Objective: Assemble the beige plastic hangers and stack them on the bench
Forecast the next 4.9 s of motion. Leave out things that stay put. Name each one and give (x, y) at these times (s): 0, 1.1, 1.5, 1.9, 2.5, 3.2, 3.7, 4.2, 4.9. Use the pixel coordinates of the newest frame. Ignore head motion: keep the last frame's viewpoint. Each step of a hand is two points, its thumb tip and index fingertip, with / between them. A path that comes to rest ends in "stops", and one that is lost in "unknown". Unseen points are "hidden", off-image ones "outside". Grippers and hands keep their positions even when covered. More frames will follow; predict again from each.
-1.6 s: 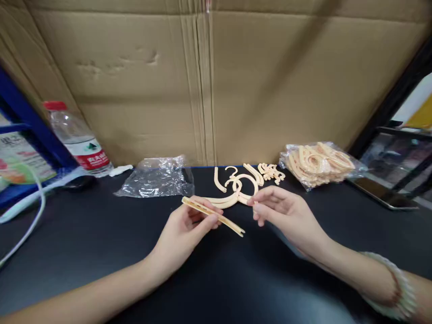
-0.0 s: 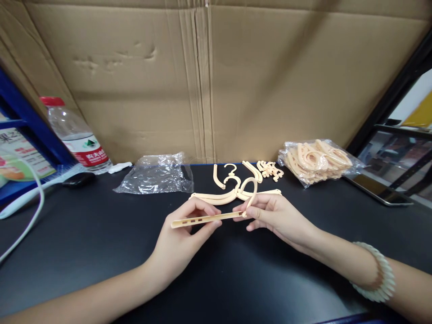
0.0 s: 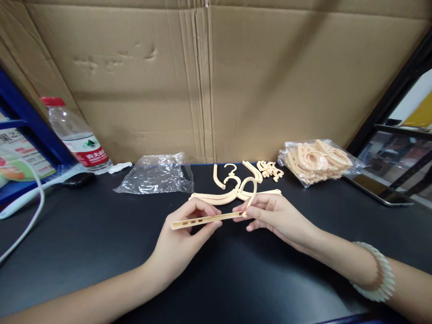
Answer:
beige plastic hanger arm: (207, 220) (207, 220) (209, 219) (210, 220) (212, 224) (212, 223) (208, 210) (206, 207) (207, 205)
beige plastic hanger hook: (255, 188) (263, 186) (257, 185) (254, 189) (256, 191) (259, 192) (260, 190) (251, 196) (239, 199)
left hand: (220, 220)/(213, 220) (220, 220)/(213, 222) (221, 220)/(214, 221) (221, 222)/(215, 222) (223, 225)/(217, 229) (228, 226)/(222, 227) (224, 211)/(213, 210) (235, 225)/(225, 207) (236, 223)/(235, 218)
right hand: (244, 209)/(240, 213) (247, 208)/(245, 206) (246, 203)/(241, 208) (243, 209)/(244, 215) (242, 210)/(249, 216) (245, 211)/(251, 214) (241, 210)/(246, 212) (237, 218)/(241, 217) (258, 178)/(252, 176)

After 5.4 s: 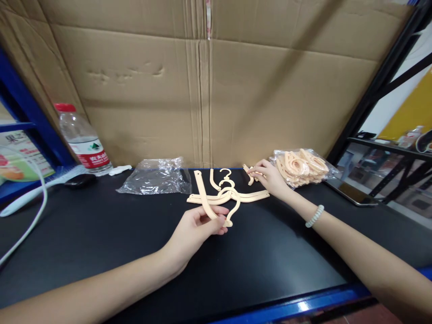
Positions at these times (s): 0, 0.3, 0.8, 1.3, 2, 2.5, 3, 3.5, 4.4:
beige plastic hanger arm: (205, 202) (200, 204) (193, 206) (200, 201) (199, 204) (198, 203) (199, 201) (193, 200) (212, 215)
beige plastic hanger hook: (238, 198) (240, 198) (229, 196) (230, 197) (223, 206) (217, 206) (224, 195) (231, 179) (234, 189)
beige plastic hanger arm: (253, 171) (255, 166) (240, 172) (237, 186) (241, 193) (240, 198) (234, 190) (255, 194) (254, 209)
left hand: (229, 218)/(229, 213) (228, 217)/(229, 213) (226, 218)/(225, 214) (226, 221)/(221, 219) (228, 225)/(222, 223) (227, 224)/(218, 221) (227, 218)/(220, 217) (209, 203)/(207, 199) (209, 217)/(208, 220)
right hand: (253, 172)/(247, 174) (264, 161)/(259, 160) (246, 189)/(247, 187) (233, 214)/(232, 212) (229, 220)/(228, 217) (228, 225)/(226, 221) (224, 219)/(230, 220) (244, 202)/(247, 200) (265, 210)/(271, 205)

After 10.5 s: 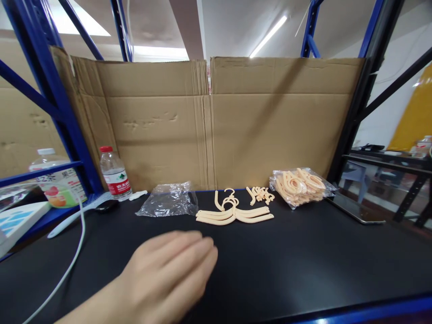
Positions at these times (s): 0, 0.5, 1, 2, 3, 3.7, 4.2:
beige plastic hanger arm: (217, 201) (217, 201) (213, 200) (206, 215) (204, 231) (205, 234) (204, 229)
beige plastic hanger hook: (233, 192) (233, 192) (231, 191) (239, 191) (236, 213) (238, 214) (241, 212)
left hand: (195, 274)/(211, 266) (217, 199)/(213, 196) (216, 200)/(212, 196) (222, 222)/(216, 218) (223, 234)/(219, 233) stops

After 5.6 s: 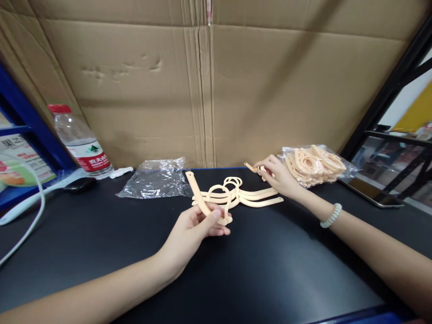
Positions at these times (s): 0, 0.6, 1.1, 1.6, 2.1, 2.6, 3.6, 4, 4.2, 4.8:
beige plastic hanger arm: (200, 202) (198, 205) (196, 205) (193, 211) (193, 210) (195, 212) (194, 208) (204, 201) (205, 199) (215, 214)
beige plastic hanger hook: (228, 194) (233, 196) (233, 199) (230, 207) (229, 206) (227, 211) (229, 191) (234, 174) (238, 177) (244, 185)
beige plastic hanger arm: (257, 170) (235, 173) (240, 188) (242, 192) (243, 190) (242, 197) (236, 186) (264, 191) (263, 196) (262, 210)
left hand: (225, 210)/(225, 213) (229, 220)/(225, 217) (229, 221)/(224, 220) (227, 226)/(224, 223) (227, 226)/(224, 223) (230, 229)/(228, 227) (230, 215)/(226, 213) (210, 201)/(206, 199) (204, 197)/(201, 193) (208, 215)/(209, 217)
right hand: (260, 170)/(254, 169) (251, 187)/(247, 188) (236, 211)/(232, 211) (233, 217)/(229, 211) (235, 216)/(231, 213) (232, 221)/(227, 217) (230, 214)/(228, 212) (267, 193)/(267, 188) (272, 196)/(271, 192) (272, 206)/(273, 209)

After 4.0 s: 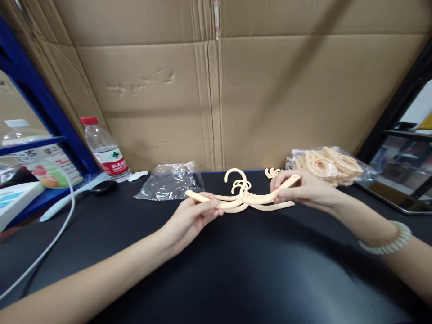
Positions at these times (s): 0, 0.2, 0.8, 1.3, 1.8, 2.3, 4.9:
beige plastic hanger arm: (214, 202) (215, 200) (225, 216) (229, 217) (224, 209) (219, 200) (218, 197)
beige plastic hanger hook: (243, 176) (247, 179) (254, 187) (250, 193) (245, 188) (240, 180) (238, 176)
beige plastic hanger arm: (273, 193) (272, 199) (272, 213) (271, 214) (268, 207) (261, 196) (261, 194)
left hand: (220, 203)/(216, 201) (214, 199)/(211, 195) (217, 217)/(219, 219) (227, 240)/(241, 218) (232, 240)/(237, 207) (232, 225)/(230, 196) unknown
right hand: (276, 196)/(276, 190) (281, 198)/(280, 195) (282, 209)/(283, 212) (270, 203)/(262, 202) (244, 214)/(248, 189) (236, 199)/(242, 179) (325, 214)/(318, 217)

